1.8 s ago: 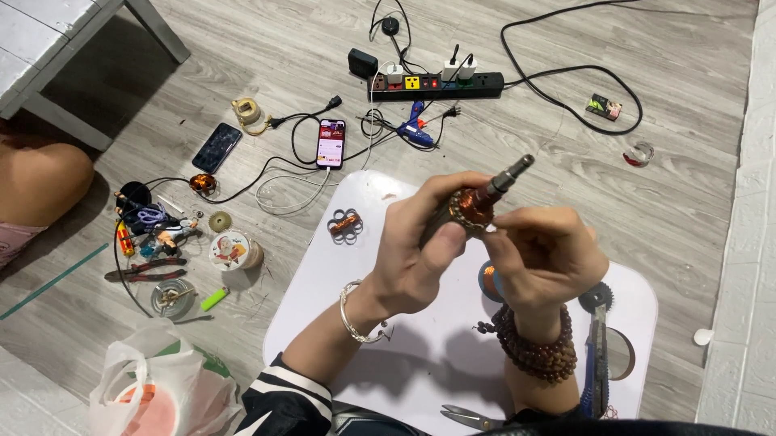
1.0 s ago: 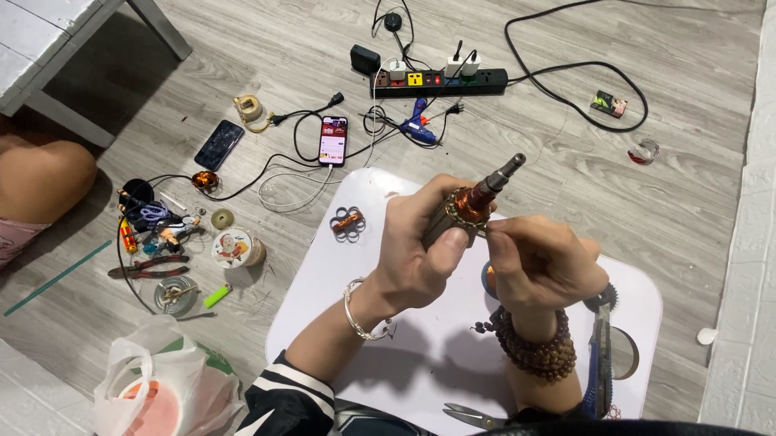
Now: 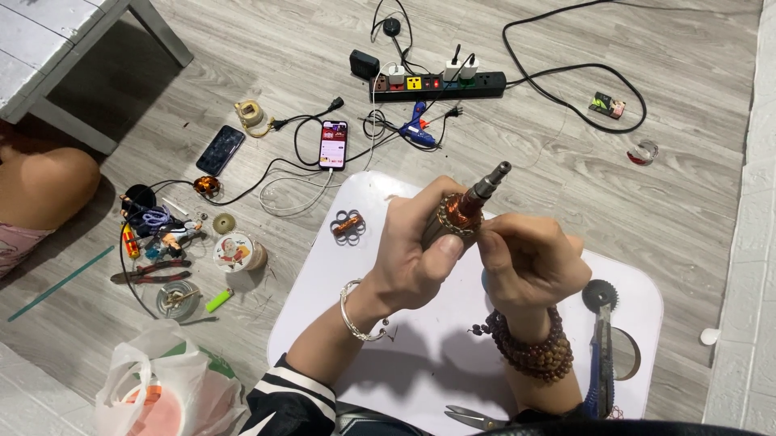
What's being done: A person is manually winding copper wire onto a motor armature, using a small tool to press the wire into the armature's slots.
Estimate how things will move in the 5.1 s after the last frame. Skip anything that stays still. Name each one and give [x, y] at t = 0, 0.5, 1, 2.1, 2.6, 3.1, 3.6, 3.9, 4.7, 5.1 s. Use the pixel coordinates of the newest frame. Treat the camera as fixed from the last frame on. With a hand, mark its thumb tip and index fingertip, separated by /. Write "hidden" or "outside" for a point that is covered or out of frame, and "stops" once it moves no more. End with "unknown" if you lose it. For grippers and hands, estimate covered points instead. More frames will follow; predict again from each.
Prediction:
motor armature with copper windings: [462, 212] [476, 204] [470, 201] [474, 204] [481, 204] [473, 208] stops
left hand: [464, 241]/[485, 216] [464, 216]/[482, 185] [456, 224]/[484, 175] [466, 223]/[484, 182] [468, 225]/[495, 176] [464, 234]/[489, 189] [464, 232]/[489, 203] [467, 237]/[489, 205] [467, 226]/[481, 191] [469, 233]/[486, 205]
right hand: [485, 226]/[491, 226] [498, 215]/[500, 215] [484, 217]/[494, 220] [487, 217]/[498, 221] [486, 224]/[498, 228] stops

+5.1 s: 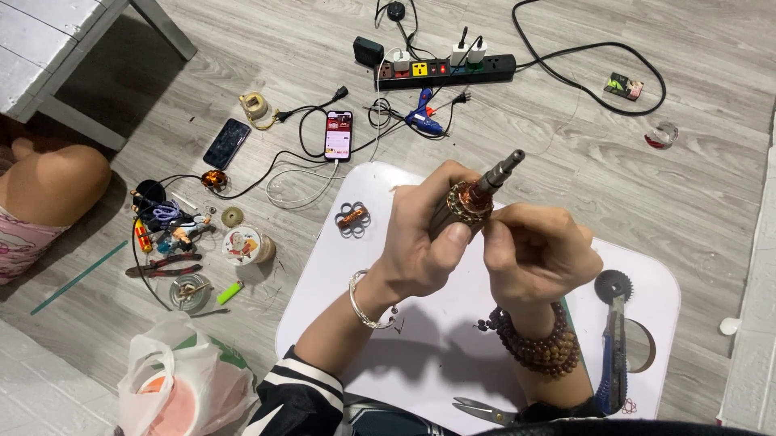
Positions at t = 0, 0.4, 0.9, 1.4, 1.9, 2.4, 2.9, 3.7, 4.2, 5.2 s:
motor armature with copper windings: [470, 201] [470, 203] [478, 200] [471, 201] [467, 226] [479, 210] [470, 201] [472, 203] [468, 204] [464, 200]
left hand: [469, 226]/[489, 196] [470, 229]/[495, 205] [469, 224]/[487, 178] [439, 197]/[486, 172] [446, 234]/[480, 196] [447, 215]/[489, 183] [460, 224]/[488, 183] [461, 227]/[489, 191] [469, 232]/[497, 186] [470, 230]/[487, 184]
right hand: [495, 218]/[502, 221] [494, 218]/[500, 220] [502, 214]/[503, 215] [484, 214]/[493, 215] [506, 226]/[519, 217] [506, 220]/[515, 211] [493, 215]/[502, 214] [493, 214]/[502, 218] [488, 217]/[498, 221] [486, 214]/[494, 217]

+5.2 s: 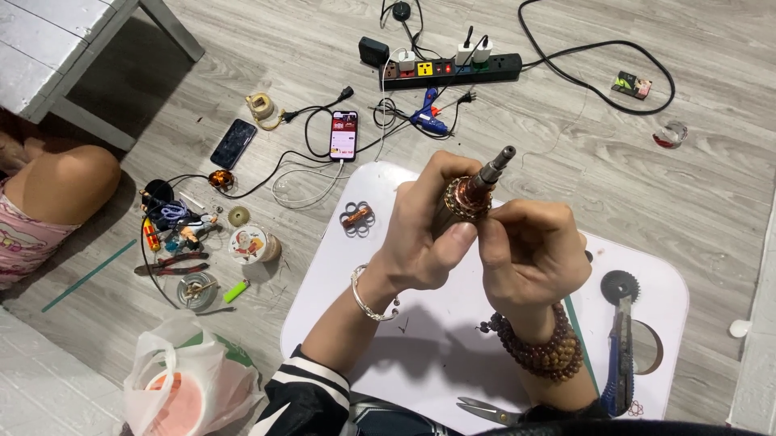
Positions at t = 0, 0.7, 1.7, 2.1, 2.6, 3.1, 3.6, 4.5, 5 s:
left hand: [474, 228]/[492, 181] [469, 210]/[497, 165] [465, 210]/[494, 173] [466, 216]/[493, 182] [463, 217]/[493, 184] [462, 223]/[492, 186] [467, 222]/[495, 186] [466, 221]/[495, 193] [447, 217]/[493, 173]

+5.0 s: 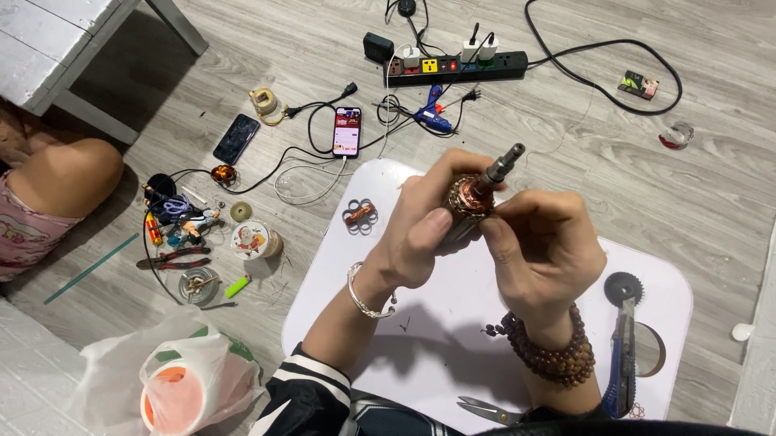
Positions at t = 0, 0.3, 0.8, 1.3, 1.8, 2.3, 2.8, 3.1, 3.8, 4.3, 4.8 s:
motor armature with copper windings: [472, 196] [480, 197] [489, 178] [484, 191] [481, 196] [482, 196] [486, 195] [488, 194] [491, 195] [487, 198] [491, 205]
left hand: [456, 215]/[502, 171] [458, 210]/[491, 171] [464, 191]/[504, 153] [472, 208]/[510, 180] [472, 211]/[508, 186] [463, 212]/[504, 184] [476, 218]/[513, 181] [477, 216]/[513, 185] [481, 220]/[513, 189] [478, 220]/[513, 189] [472, 227]/[514, 187]
right hand: [487, 212]/[505, 202] [491, 212]/[505, 173] [497, 192]/[517, 165] [491, 206]/[522, 187] [494, 212]/[521, 193] [508, 217]/[531, 207] [508, 209]/[525, 208] [512, 208]/[526, 207] [513, 211]/[527, 213] [511, 212]/[519, 213] [516, 210]/[526, 213]

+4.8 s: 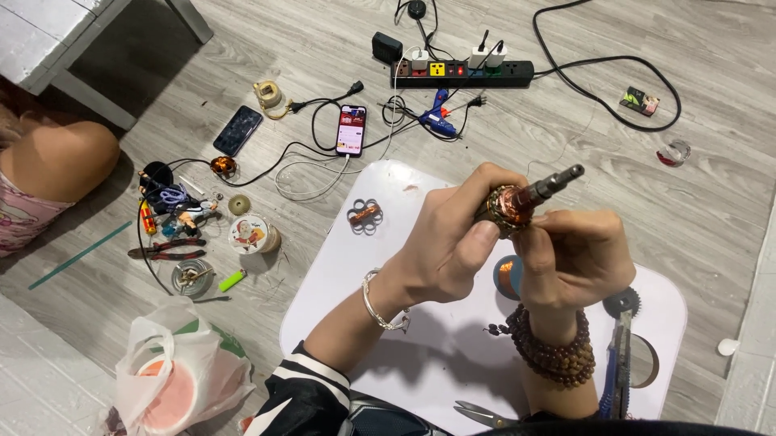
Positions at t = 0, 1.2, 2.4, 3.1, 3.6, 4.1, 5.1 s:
motor armature with copper windings: [509, 206] [511, 207] [498, 203] [505, 190] [507, 197] [499, 197] [497, 187]
left hand: [490, 227]/[531, 189] [489, 231]/[530, 193] [490, 225]/[517, 183] [495, 211]/[524, 164] [499, 216]/[529, 174] [497, 214]/[522, 179] [493, 204]/[505, 161]
right hand: [531, 213]/[540, 217] [530, 218]/[541, 220] [515, 215]/[525, 222] [509, 208]/[518, 217] [514, 216]/[526, 225] [508, 214]/[520, 223] [502, 204]/[511, 212]

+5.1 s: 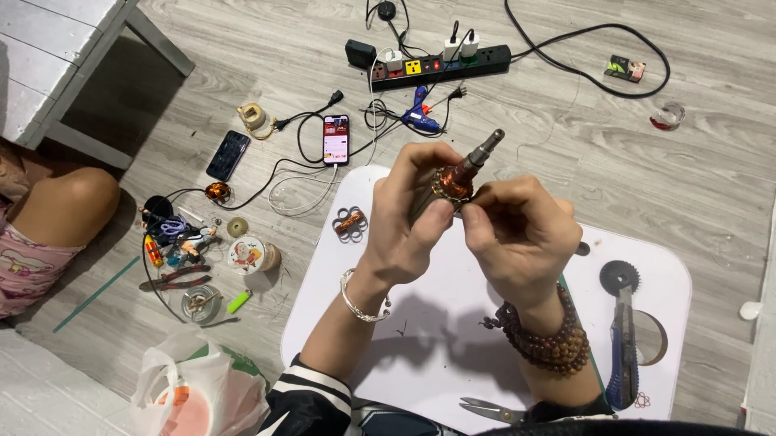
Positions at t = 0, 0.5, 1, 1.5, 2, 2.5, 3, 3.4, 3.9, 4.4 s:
motor armature with copper windings: [453, 185] [459, 174] [458, 180] [455, 186] [453, 193] [450, 199] [448, 201] [448, 203] [450, 199] [460, 181]
left hand: [449, 204]/[461, 158] [454, 185]/[471, 144] [441, 197]/[467, 155] [449, 208]/[465, 166] [447, 214]/[466, 176] [451, 223]/[468, 191] [452, 231]/[467, 202] [451, 230]/[466, 202] [452, 228]/[462, 182] [450, 194]/[469, 157]
right hand: [464, 201]/[475, 208] [472, 188]/[476, 196] [468, 197]/[476, 206] [472, 197]/[479, 205] [462, 209]/[472, 217] [459, 216]/[470, 223] [458, 220]/[469, 227] [455, 220]/[469, 228] [457, 216]/[469, 222] [471, 196]/[480, 207]

